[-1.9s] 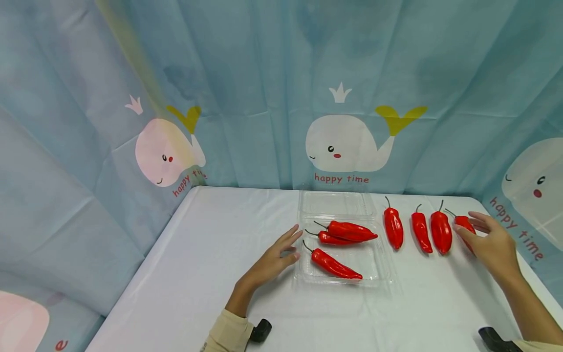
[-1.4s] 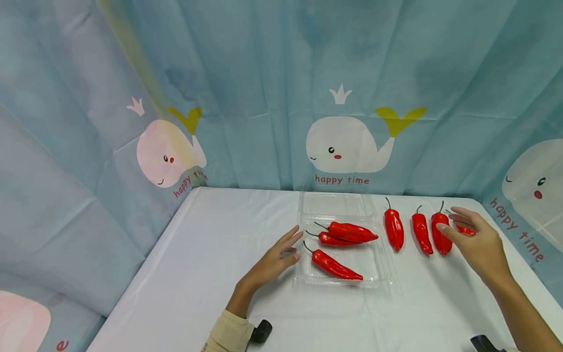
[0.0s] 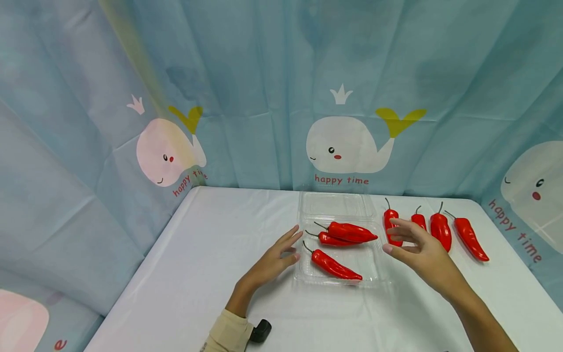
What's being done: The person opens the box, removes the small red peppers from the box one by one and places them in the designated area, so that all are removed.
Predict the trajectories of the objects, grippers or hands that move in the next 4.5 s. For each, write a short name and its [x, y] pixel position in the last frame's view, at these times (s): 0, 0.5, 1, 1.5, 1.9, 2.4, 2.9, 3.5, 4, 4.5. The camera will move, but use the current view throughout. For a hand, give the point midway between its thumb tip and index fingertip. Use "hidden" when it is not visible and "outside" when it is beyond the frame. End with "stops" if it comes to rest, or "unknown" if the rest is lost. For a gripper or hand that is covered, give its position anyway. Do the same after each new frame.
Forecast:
red pepper: [333, 267] [333, 267] [333, 267] [333, 267] [333, 267] [333, 267] [333, 267] [333, 266] [336, 262] [340, 252]
right hand: [383, 233] [370, 240] [359, 249] [349, 255] [340, 259] [334, 262] [330, 265] [329, 267] [331, 263] [338, 253]

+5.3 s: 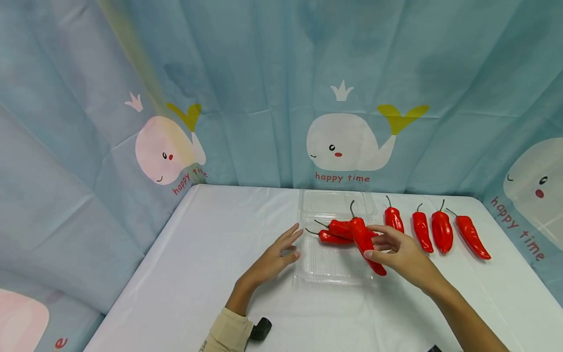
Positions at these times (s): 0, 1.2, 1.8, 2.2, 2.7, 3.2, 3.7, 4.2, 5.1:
red pepper: [366, 245] [399, 257] [410, 268] [412, 276] [413, 282] [409, 283] [408, 284] stops
right hand: [362, 240] [397, 249] [409, 259] [409, 267] [409, 274] [406, 276] [406, 276] [411, 266] [401, 244]

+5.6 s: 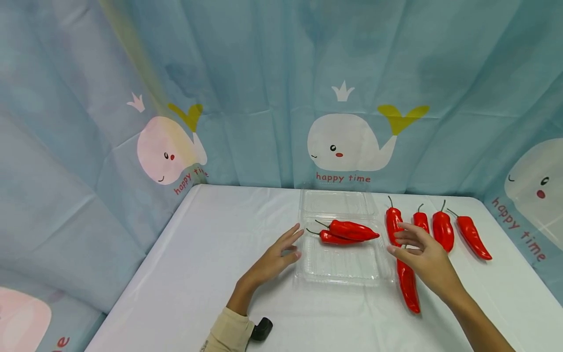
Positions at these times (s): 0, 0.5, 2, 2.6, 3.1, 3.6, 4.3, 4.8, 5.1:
red pepper: [354, 231] [354, 231] [354, 231] [354, 231] [350, 233] [349, 233] [351, 232] [359, 232] [364, 236]
right hand: [390, 236] [379, 231] [352, 223] [348, 226] [346, 230] [344, 231] [348, 230] [357, 229] [364, 232]

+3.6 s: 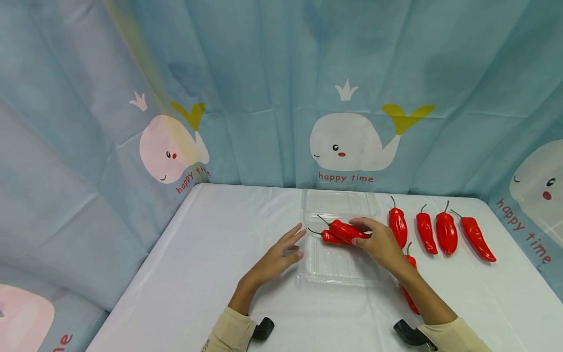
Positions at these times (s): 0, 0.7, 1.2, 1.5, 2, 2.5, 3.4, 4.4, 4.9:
red pepper: [351, 234] [353, 233] [362, 233] [367, 237] [381, 245] [399, 253] [430, 272] [436, 289] [437, 293]
right hand: [347, 231] [351, 230] [360, 230] [366, 232] [381, 238] [398, 245] [430, 261] [434, 281] [435, 288]

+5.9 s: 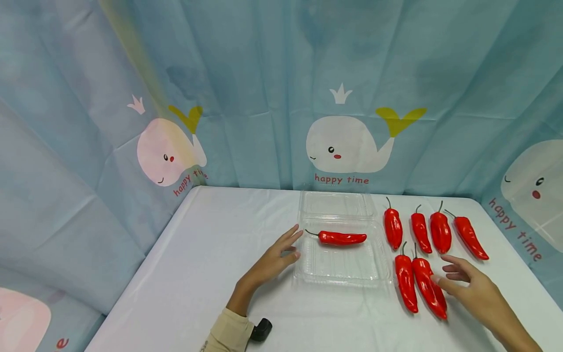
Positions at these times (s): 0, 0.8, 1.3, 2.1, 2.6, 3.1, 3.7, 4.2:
right hand: [435, 272] [421, 248] [398, 242] [369, 241] [357, 240] [349, 238] [342, 236] [338, 240]

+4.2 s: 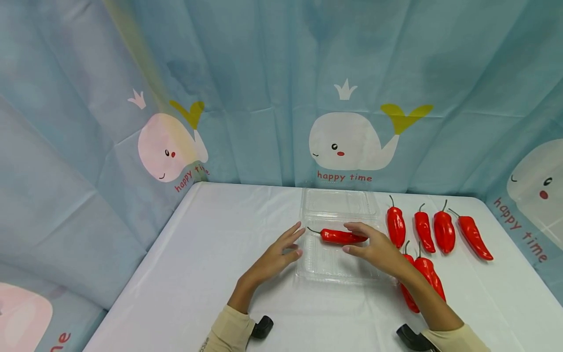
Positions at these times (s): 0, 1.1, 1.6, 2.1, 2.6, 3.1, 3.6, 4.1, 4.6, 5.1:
red pepper: [343, 237] [339, 245] [338, 250] [339, 249] [344, 244] [356, 242] [374, 243] [396, 248] [416, 258] [434, 267]
right hand: [340, 239] [334, 242] [333, 247] [334, 246] [341, 240] [354, 235] [375, 236] [397, 242] [418, 252] [437, 258]

